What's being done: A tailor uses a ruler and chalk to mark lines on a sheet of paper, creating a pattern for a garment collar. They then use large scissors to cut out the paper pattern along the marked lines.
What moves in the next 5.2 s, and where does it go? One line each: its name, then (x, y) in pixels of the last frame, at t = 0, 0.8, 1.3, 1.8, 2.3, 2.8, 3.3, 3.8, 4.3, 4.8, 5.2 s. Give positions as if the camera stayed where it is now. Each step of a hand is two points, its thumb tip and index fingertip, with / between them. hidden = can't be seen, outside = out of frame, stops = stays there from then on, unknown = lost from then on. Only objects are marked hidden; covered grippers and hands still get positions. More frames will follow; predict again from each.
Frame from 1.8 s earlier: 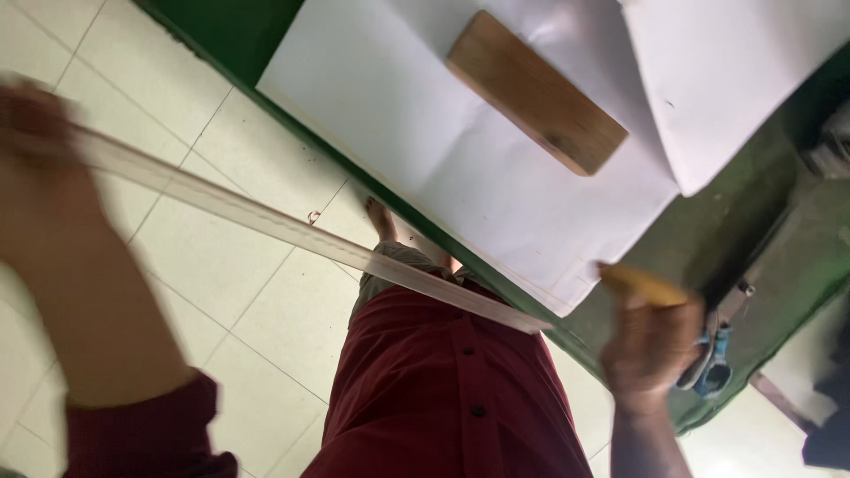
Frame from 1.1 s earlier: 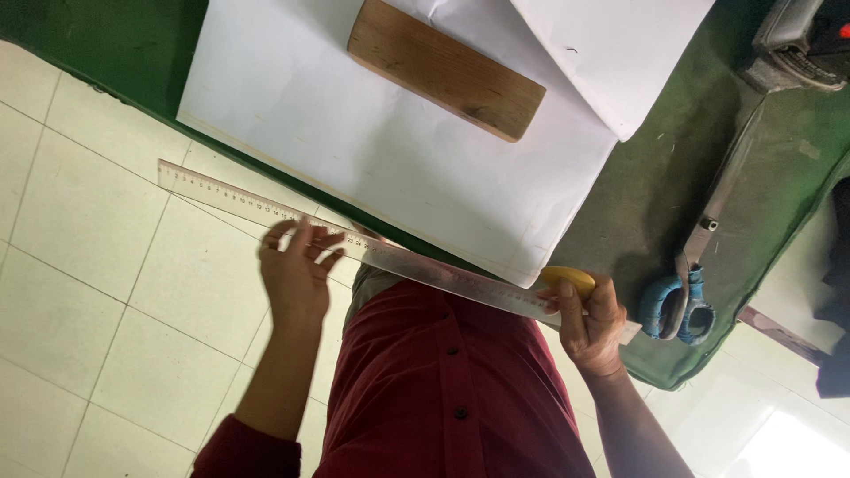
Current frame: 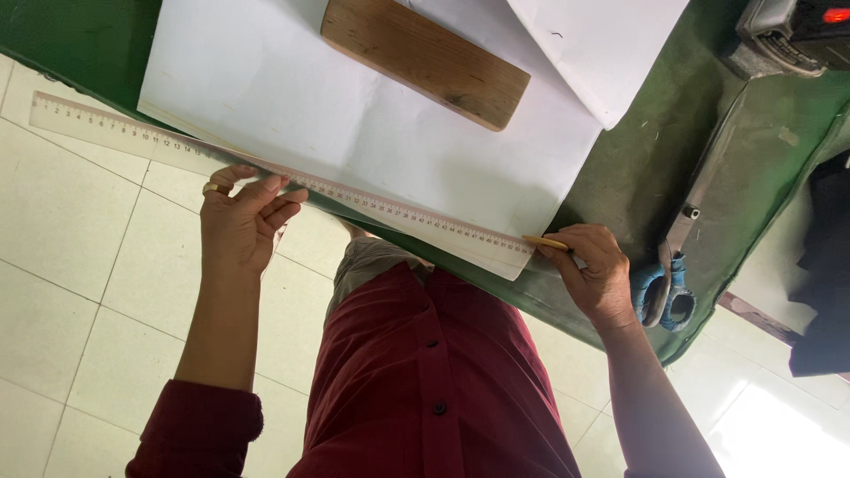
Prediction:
long clear plastic ruler: (316, 194) (285, 184) (244, 163) (184, 140) (127, 91) (106, 78) (82, 62) (47, 49) (97, 67) (115, 91) (191, 169)
yellow tailor's chalk: (549, 243) (529, 239) (498, 232) (434, 208) (421, 200) (364, 174) (330, 159) (280, 137) (222, 107) (46, 52) (278, 215)
left hand: (276, 184)/(249, 179) (270, 177)/(235, 175) (229, 158)/(195, 155) (229, 152)/(198, 151) (175, 111)/(145, 106) (161, 100)/(135, 96) (126, 83)/(97, 79) (68, 54)/(39, 51) (74, 51)/(47, 47) (89, 73)/(61, 68) (162, 171)/(146, 151)
right hand: (541, 252)/(544, 243) (527, 247)/(528, 239) (495, 239)/(496, 231) (428, 213)/(432, 207) (419, 208)/(421, 202) (360, 183)/(362, 175) (326, 165)/(325, 158) (278, 145)/(279, 137) (221, 114)/(219, 110) (58, 58)/(67, 50) (273, 234)/(288, 221)

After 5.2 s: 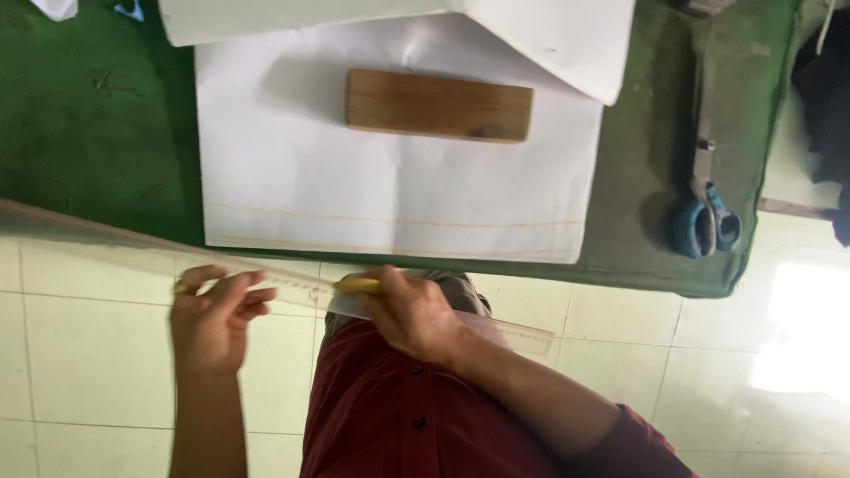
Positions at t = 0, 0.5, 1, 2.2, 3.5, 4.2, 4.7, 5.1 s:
long clear plastic ruler: (272, 276) (496, 342) (557, 340) (547, 344) (571, 347) (571, 353) (490, 317) (238, 351)
yellow tailor's chalk: (359, 285) (555, 355) (585, 369) (559, 213) (590, 253) (597, 324) (557, 362) (554, 325)
left hand: (244, 287)/(226, 276) (398, 271)/(414, 274) (549, 270)/(536, 228) (544, 278)/(544, 225) (568, 273)/(568, 224) (570, 274)/(565, 225) (485, 307)/(503, 317) (111, 314)/(136, 277)
right hand: (362, 303)/(368, 287) (556, 371)/(551, 360) (582, 377)/(576, 372) (553, 219)/(562, 231) (584, 260)/(595, 279) (592, 331)/(605, 346) (558, 372)/(549, 367) (557, 336)/(545, 335)

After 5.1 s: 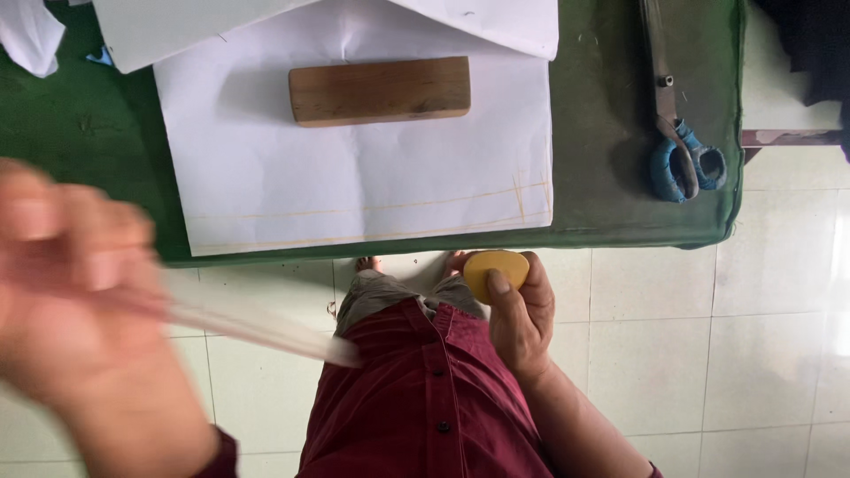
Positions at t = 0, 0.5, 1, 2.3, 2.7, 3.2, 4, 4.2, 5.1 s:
long clear plastic ruler: (146, 305) (269, 203) (271, 205) (297, 204) (296, 202) (293, 201) (236, 322) (215, 367) (241, 322)
yellow tailor's chalk: (495, 272) (498, 255) (470, 214) (415, 222) (413, 212) (260, 218) (395, 184) (291, 236) (250, 214)
left hand: outside/(36, 241) (337, 212)/(336, 185) (334, 213)/(336, 186) (226, 215)/(227, 200) (257, 224)/(238, 193) (252, 221)/(239, 195) (220, 288)/(226, 280) (255, 345)/(268, 307) (259, 293)/(243, 269)
right hand: (498, 282)/(490, 284) (493, 263)/(498, 262) (464, 221)/(485, 192) (405, 226)/(434, 232) (411, 220)/(426, 230) (251, 227)/(269, 234) (392, 196)/(398, 183) (290, 253)/(281, 245) (249, 212)/(254, 192)

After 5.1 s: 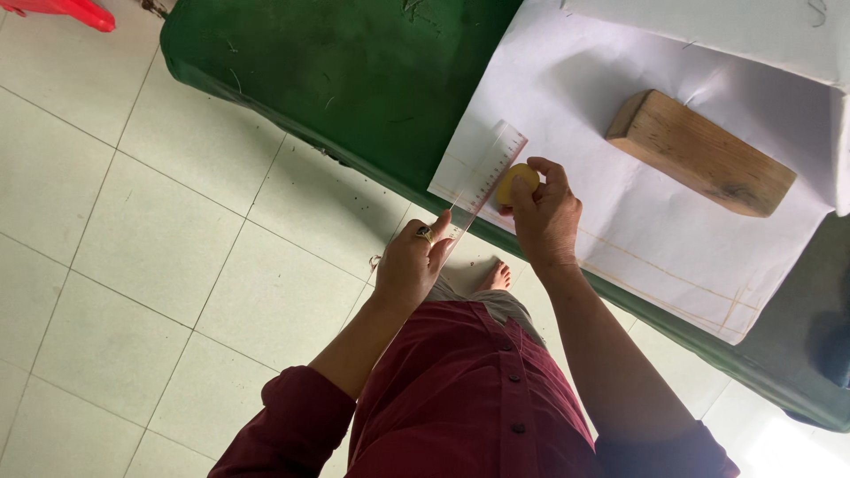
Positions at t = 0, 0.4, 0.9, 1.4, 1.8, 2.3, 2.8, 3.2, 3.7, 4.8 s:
long clear plastic ruler: (418, 266) (421, 260) (389, 252) (381, 248) (340, 202) (844, 310) (795, 418) outside outside outside
yellow tailor's chalk: (517, 185) (492, 227) (482, 161) (427, 278) (561, 261) outside outside outside outside outside
large blue-handled scissors: (837, 356) (837, 356) (837, 356) (837, 356) (837, 356) (837, 356) (837, 356) (837, 356) (837, 356) outside
left hand: (450, 249)/(447, 219) (451, 244)/(449, 215) (413, 234)/(410, 204) (403, 232)/(404, 201) (498, 286)/(513, 278) (740, 366)/(755, 347) (694, 276)/(695, 223) (694, 274)/(687, 222) (675, 265)/(665, 226) (677, 298)/(676, 244)
right hand: (524, 185)/(532, 167) (492, 230)/(497, 209) (489, 161)/(497, 144) (430, 281)/(429, 259) (563, 276)/(570, 274) outside outside outside outside outside

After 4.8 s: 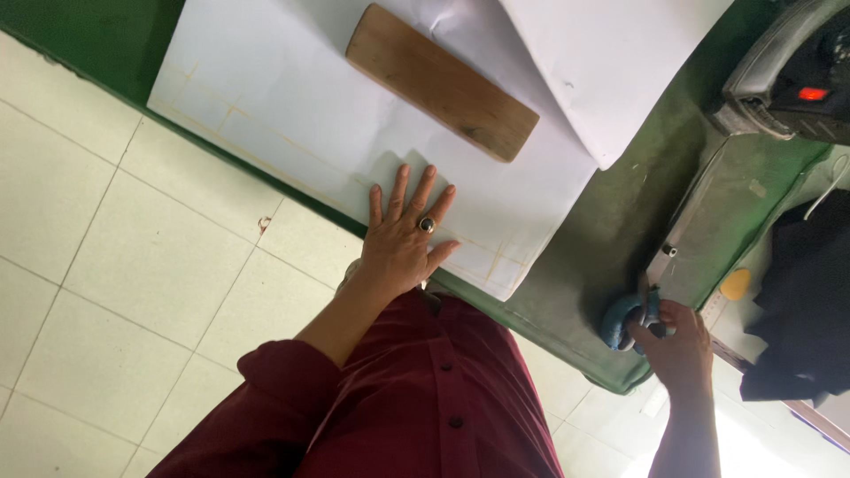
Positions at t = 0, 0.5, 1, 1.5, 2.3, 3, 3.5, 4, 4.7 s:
large blue-handled scissors: (667, 252) (659, 255) (679, 291) (621, 325) (605, 330) (605, 332) (605, 326) (603, 332) (597, 326)
left hand: (458, 251)/(452, 192) (459, 252)/(460, 226) (491, 281)/(462, 215) (491, 280)/(462, 218) (490, 279)/(461, 216) (480, 266)/(439, 205) (482, 279)/(438, 204) (484, 285)/(439, 204) (465, 253)/(439, 203)
right hand: (634, 334)/(658, 314) (686, 325)/(645, 323) (716, 377)/(692, 358) (698, 386)/(663, 364) (649, 340)/(678, 367) (656, 357)/(682, 382) (649, 341)/(684, 364) (656, 357)/(677, 378) (646, 347)/(681, 373)

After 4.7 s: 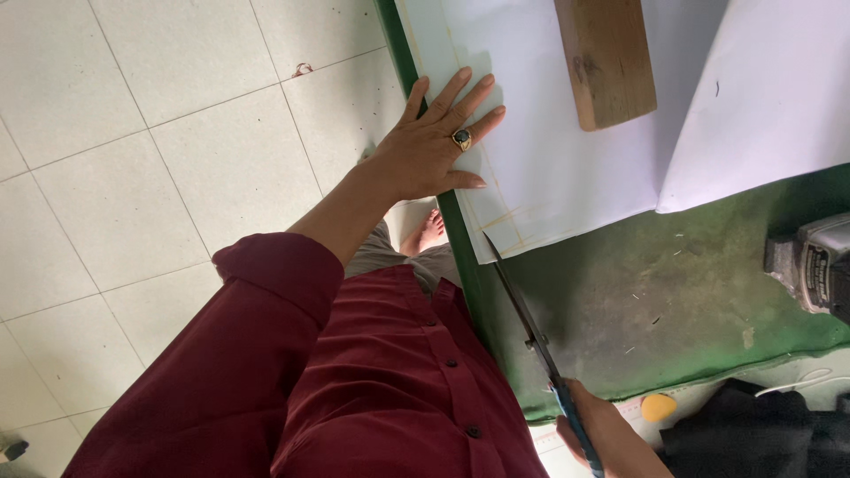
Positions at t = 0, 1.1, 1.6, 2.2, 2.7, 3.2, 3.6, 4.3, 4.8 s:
large blue-handled scissors: (539, 343) (528, 323) (516, 305) (514, 293) (508, 286) (501, 275) (491, 250) (484, 233) (479, 220)
left hand: (485, 186)/(505, 115) (486, 189)/(503, 120) (475, 164)/(499, 118) (447, 113)/(477, 46) (449, 97)/(476, 48) (446, 90)/(477, 49) (443, 75)/(476, 54) (438, 57)/(462, 57) outside
right hand: (563, 392)/(578, 431) (554, 387)/(562, 414) (536, 387)/(526, 366) (526, 376)/(518, 353) (524, 367)/(509, 359) (512, 355)/(501, 338) (504, 334)/(495, 315) (500, 322)/(489, 296) (486, 306)/(486, 283)

